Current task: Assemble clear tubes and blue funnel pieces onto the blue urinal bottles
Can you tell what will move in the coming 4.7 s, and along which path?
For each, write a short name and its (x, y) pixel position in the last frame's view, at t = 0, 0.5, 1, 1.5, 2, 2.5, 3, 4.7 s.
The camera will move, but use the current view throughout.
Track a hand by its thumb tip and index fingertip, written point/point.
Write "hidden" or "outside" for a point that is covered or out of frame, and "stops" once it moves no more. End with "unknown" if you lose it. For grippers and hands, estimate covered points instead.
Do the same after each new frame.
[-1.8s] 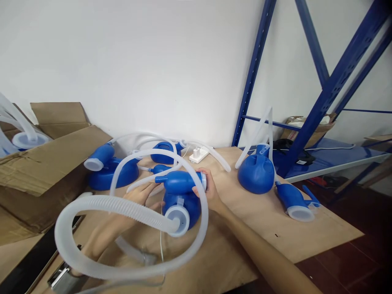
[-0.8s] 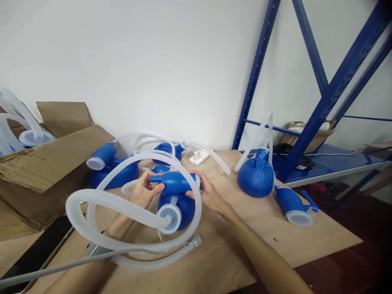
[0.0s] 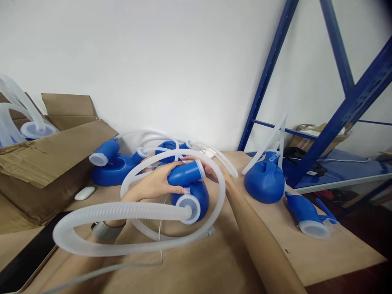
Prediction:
blue funnel piece with handle: (184, 174) (191, 180) (192, 172) (186, 161) (169, 161) (161, 164) (166, 163) (160, 159)
clear round lid with strap: (201, 170) (204, 168) (207, 167) (199, 151) (183, 152) (174, 151) (178, 150) (180, 165)
left hand: (188, 188)/(187, 163) (191, 187)/(196, 169) (201, 180)/(197, 162) (195, 169)/(188, 156) (175, 167)/(171, 157) (168, 156)/(168, 165) (173, 162)/(171, 163) (168, 155)/(167, 160)

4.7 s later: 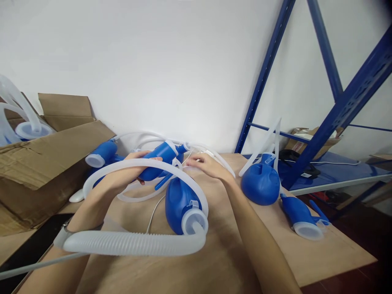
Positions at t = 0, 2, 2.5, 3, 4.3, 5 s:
blue funnel piece with handle: (157, 160) (148, 203) (160, 211) stops
blue urinal bottle: (184, 205) (205, 204) (205, 205) (204, 200) (198, 211) (195, 213)
clear corrugated tube with cap: (129, 243) (129, 243) (129, 243) (129, 243) (133, 181) (128, 165)
clear round lid with strap: (178, 166) (160, 231) stops
left hand: (165, 157)/(164, 161) (156, 195)/(160, 191) unknown
right hand: (185, 160)/(187, 168) (183, 177)/(183, 183) (179, 184)/(175, 183) (225, 204)/(195, 176) (184, 213)/(173, 200) (183, 185)/(167, 191)

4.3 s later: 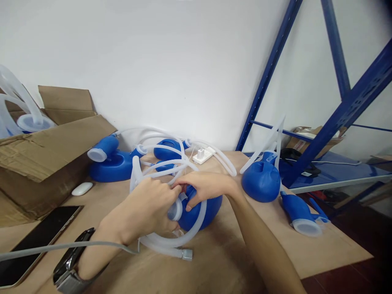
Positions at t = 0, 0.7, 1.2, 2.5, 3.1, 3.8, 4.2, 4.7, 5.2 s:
blue urinal bottle: (200, 207) (197, 209) (199, 210) (205, 203) stops
clear corrugated tube with cap: (136, 176) (131, 160) (134, 159) (151, 156) (148, 160) (137, 161) (160, 167) stops
left hand: (176, 220)/(177, 197) (160, 210)/(169, 187) (171, 214)/(164, 196) (186, 178)/(184, 184) (163, 162)/(169, 174) (157, 194)/(167, 175) (191, 192)/(182, 185) (188, 194)/(177, 193) (188, 198)/(175, 193)
right hand: (186, 208)/(176, 195) (185, 181)/(169, 187) (171, 198)/(166, 187) (183, 187)/(181, 184) (180, 189)/(183, 187) (180, 190)/(179, 183) (180, 190)/(181, 184) (180, 190)/(179, 182) (183, 195)/(181, 183)

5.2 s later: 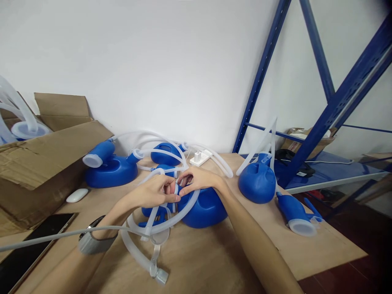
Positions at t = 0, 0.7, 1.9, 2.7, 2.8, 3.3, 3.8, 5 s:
left hand: (183, 201)/(171, 196) (179, 202)/(171, 198) (180, 199)/(170, 200) (180, 199)/(171, 196) (180, 199)/(171, 196) (180, 200)/(172, 197) (182, 204)/(170, 199) (174, 194)/(173, 188)
right hand: (179, 198)/(178, 186) (180, 202)/(177, 187) (180, 203)/(180, 191) (173, 208)/(175, 194) (173, 208)/(176, 194) (172, 206)/(176, 193) (172, 207)/(175, 193) (172, 210)/(171, 190)

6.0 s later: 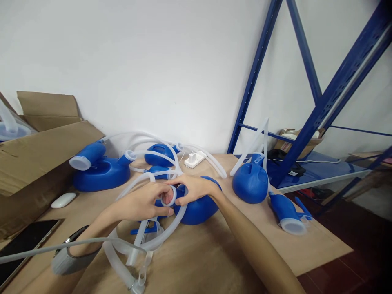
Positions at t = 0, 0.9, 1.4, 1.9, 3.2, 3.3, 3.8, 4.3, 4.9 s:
left hand: (174, 211)/(168, 205) (168, 196)/(166, 208) (170, 206)/(166, 209) (168, 208)/(164, 209) (176, 192)/(169, 203) (175, 194)/(168, 204) (167, 212)/(169, 204) stops
right hand: (177, 204)/(159, 191) (177, 201)/(164, 199) (176, 202)/(164, 199) (176, 204)/(162, 198) (176, 203)/(163, 199) (176, 204)/(163, 199) (174, 206)/(162, 199) stops

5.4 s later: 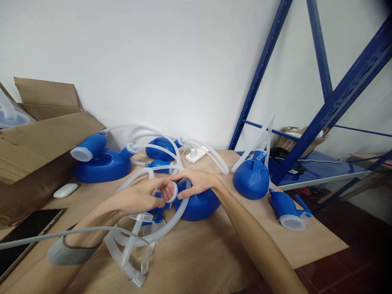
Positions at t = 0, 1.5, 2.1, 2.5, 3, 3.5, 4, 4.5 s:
left hand: (165, 205)/(170, 198) (172, 203)/(171, 197) (162, 206)/(170, 198) (164, 206)/(170, 198) (178, 196)/(172, 197) (175, 192)/(171, 204) (180, 202)/(168, 202) (173, 211)/(167, 202)
right hand: (176, 200)/(162, 191) (175, 200)/(161, 191) (176, 200)/(163, 193) (175, 201)/(161, 191) (176, 200)/(162, 190) (172, 201)/(164, 175) (172, 204)/(167, 176) (171, 203)/(169, 183)

